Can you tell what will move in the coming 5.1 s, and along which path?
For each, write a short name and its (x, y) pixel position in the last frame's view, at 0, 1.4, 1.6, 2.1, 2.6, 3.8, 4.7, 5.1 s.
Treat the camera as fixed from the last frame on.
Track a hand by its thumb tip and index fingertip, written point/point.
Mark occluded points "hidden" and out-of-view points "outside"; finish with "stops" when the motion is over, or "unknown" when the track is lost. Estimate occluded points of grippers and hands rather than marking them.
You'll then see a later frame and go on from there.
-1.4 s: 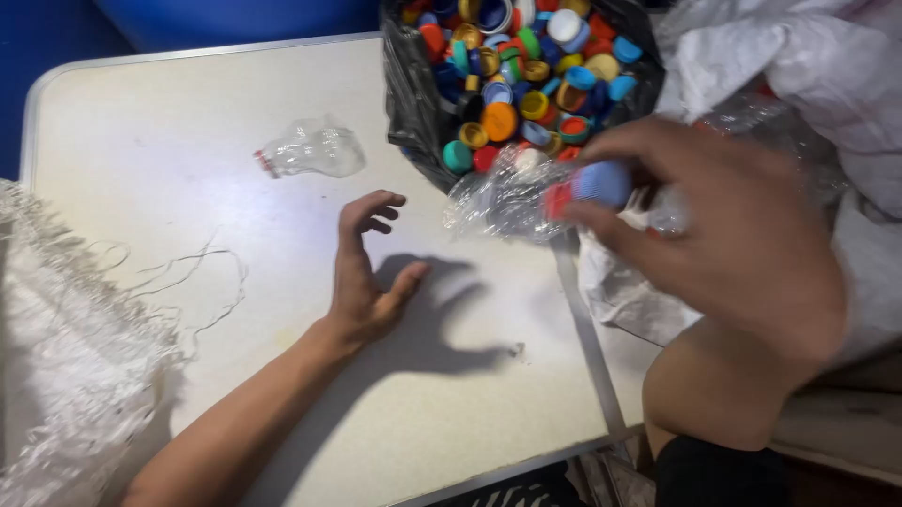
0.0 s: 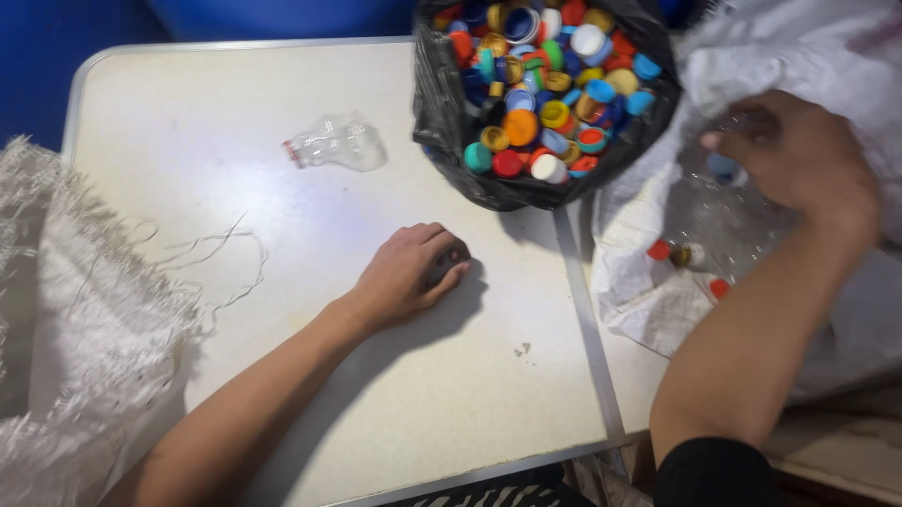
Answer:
white woven sack with frayed edge: (77, 345) outside outside outside (40, 390) (160, 236) (65, 128) (166, 126)
left hand: (466, 270)/(460, 259) (359, 240)/(347, 209) (361, 245)/(346, 204) (259, 471)/(234, 371) outside outside outside outside
right hand: (706, 146)/(740, 115) (159, 255)/(75, 244) (131, 243)/(57, 231) (116, 235)/(75, 119) (125, 201)/(125, 211) (270, 155)/(260, 148) (269, 26)/(255, 9) (237, 45)/(200, 45)

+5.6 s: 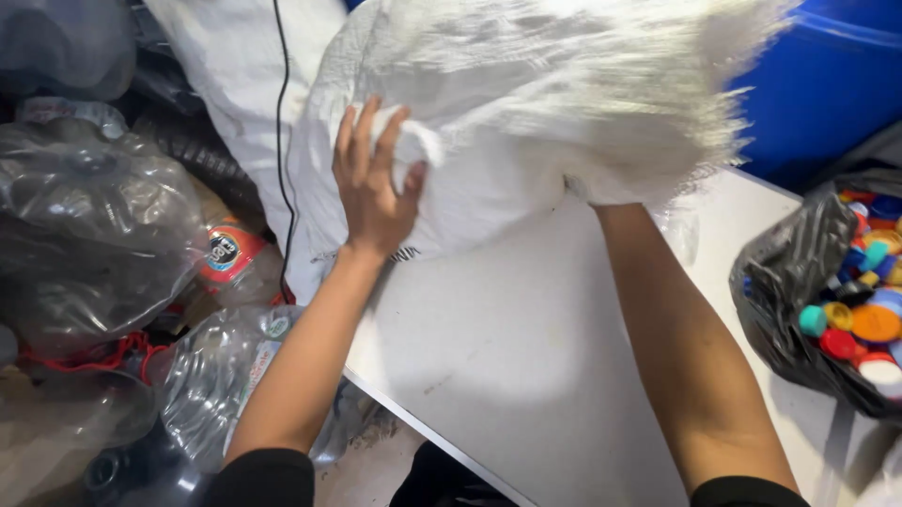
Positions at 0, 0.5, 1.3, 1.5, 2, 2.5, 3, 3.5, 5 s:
white woven sack with frayed edge: (521, 120) (528, 134) (543, 143) (540, 142) (519, 162) (516, 147) (493, 140) (468, 131) (496, 139)
crumpled clear bottle with red neck ring: (679, 228) (679, 228) (679, 228) (679, 228) (679, 228) (679, 228) (679, 228) (679, 228) (673, 332)
left hand: (423, 167)/(407, 116) (458, 165)/(457, 135) (614, 318)/(557, 297) (617, 317)/(573, 290) (499, 293)/(488, 247) (447, 156)/(482, 163) (486, 217)/(455, 138) (443, 122)/(435, 152) (694, 348)/(694, 295)
right hand: (617, 123)/(599, 113) (700, 202)/(745, 166) (705, 236)/(735, 206) (615, 259)/(623, 243) (557, 306)/(583, 303) (581, 259)/(604, 257) (712, 100)/(677, 98) (630, 139)/(626, 138) outside

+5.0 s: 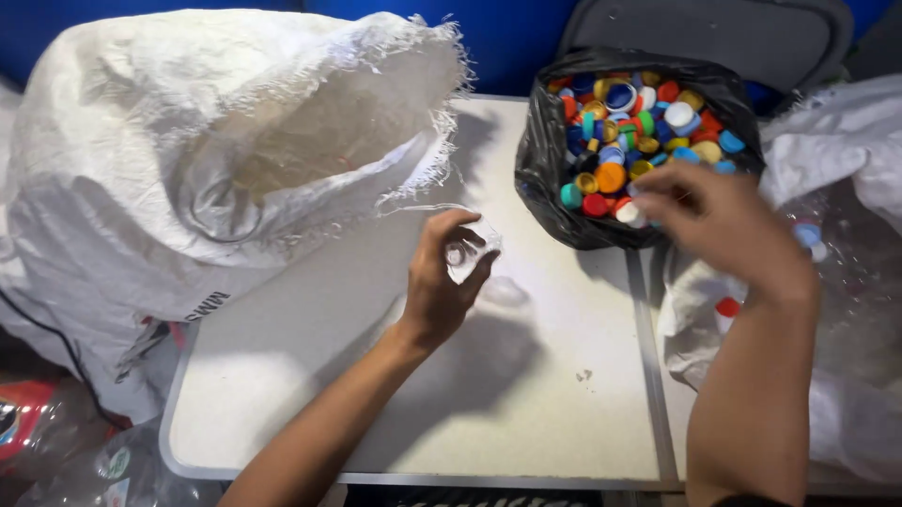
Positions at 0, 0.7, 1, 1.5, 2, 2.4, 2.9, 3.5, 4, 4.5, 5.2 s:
crumpled clear bottle with red neck ring: (472, 251) (549, 293) (544, 306) (499, 258) (500, 267) (503, 266) (503, 271) (501, 272) (501, 271) (541, 256) (851, 254)
red bottle cap: hidden (630, 198) (620, 202) (558, 202) (527, 243) (547, 231) (533, 248) hidden hidden (586, 249) (899, 242)
left hand: (492, 254)/(466, 214) (521, 295)/(519, 243) (534, 348)/(559, 287) (501, 275)/(501, 245) (505, 277)/(504, 256) (502, 276)/(503, 255) (506, 280)/(505, 260) (502, 278)/(503, 259) (500, 275)/(497, 259) (515, 296)/(499, 246) (503, 284)/(491, 244)
right hand: (640, 204)/(641, 188) (621, 203)/(633, 187) (619, 199)/(631, 186) (558, 219)/(575, 213) (526, 260)/(517, 234) (548, 247)/(542, 225) (535, 265)/(528, 242) (516, 251)/(509, 224) (510, 232)/(513, 234) (554, 268)/(564, 235) (850, 250)/(898, 239)

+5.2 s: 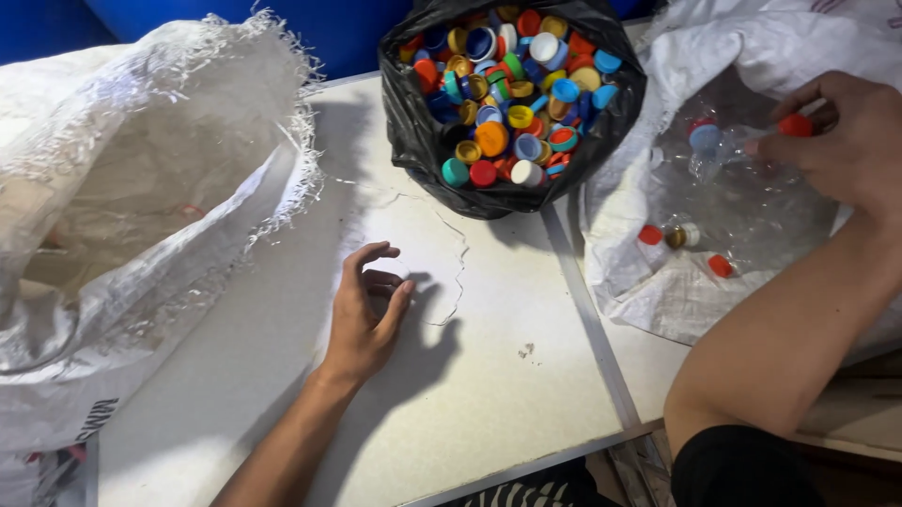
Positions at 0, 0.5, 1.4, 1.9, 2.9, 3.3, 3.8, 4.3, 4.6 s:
crumpled clear bottle with red neck ring: (754, 151) (767, 138) hidden hidden hidden (723, 169) stops
red bottle cap: (795, 127) (781, 100) hidden hidden hidden (727, 139) stops
clear bottle with red neck ring: hidden hidden hidden hidden (336, 221) (394, 250) (389, 264) (399, 270) (404, 272)
left hand: (413, 288)/(387, 249) (414, 285)/(387, 244) (428, 281)/(423, 271) (427, 279)/(426, 275) (417, 273)/(407, 246) (372, 266)/(350, 235) (420, 279)/(384, 236) (425, 285)/(396, 245) (430, 289)/(402, 248)
right hand: (750, 149)/(791, 125) (747, 131)/(783, 99) (546, 180)/(565, 107) (185, 206)/(165, 187) (370, 208)/(367, 187) (427, 250)/(392, 206) (431, 219)/(413, 166) (563, 103)/(562, 81) (531, 130)/(542, 105)

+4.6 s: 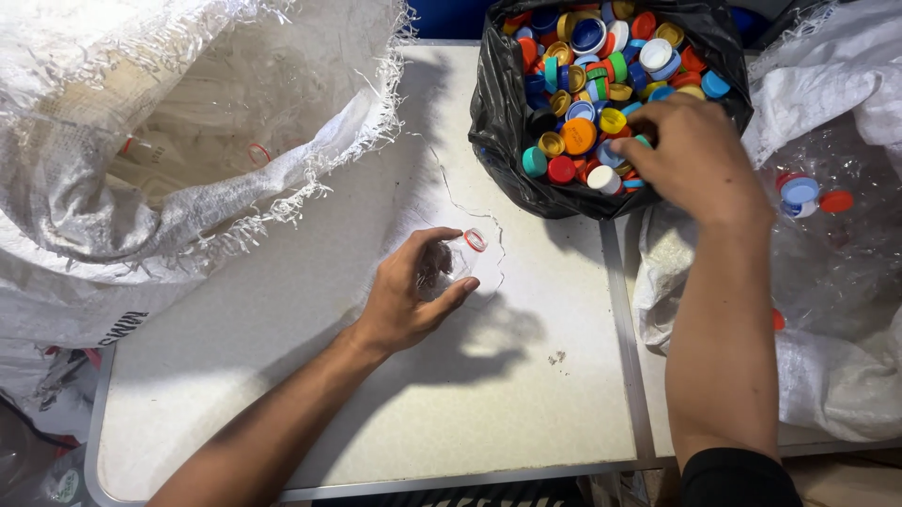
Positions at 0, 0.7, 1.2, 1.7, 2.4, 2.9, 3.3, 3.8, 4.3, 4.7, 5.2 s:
right hand: (616, 145)/(632, 121) (619, 137)/(621, 115) (615, 153)/(623, 121) (606, 146)/(615, 125) (621, 123)/(634, 113) (605, 148)/(609, 92) (602, 154)/(608, 95) (605, 155)/(607, 96) (629, 156)/(601, 89) (623, 157)/(604, 88) (620, 143)/(617, 104)

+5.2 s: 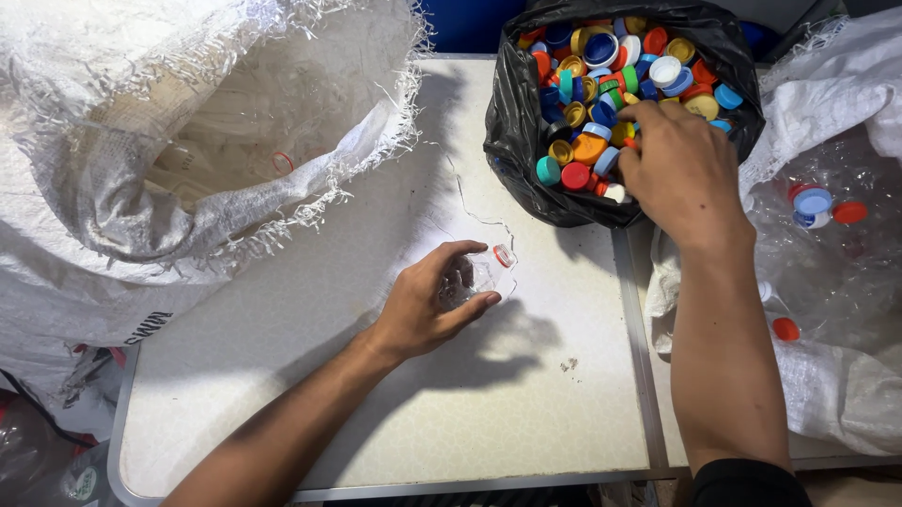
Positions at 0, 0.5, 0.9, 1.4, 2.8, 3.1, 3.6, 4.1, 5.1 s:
red bottle cap: hidden (521, 207) (487, 240) (507, 245) (504, 257) stops
right hand: (631, 151)/(628, 113) (532, 207)/(513, 191) (489, 242)/(476, 226) (510, 249)/(495, 235) (514, 254)/(491, 244) (514, 253)/(493, 243) (511, 252)/(493, 242) (502, 247)/(491, 236) (507, 249)/(490, 244)

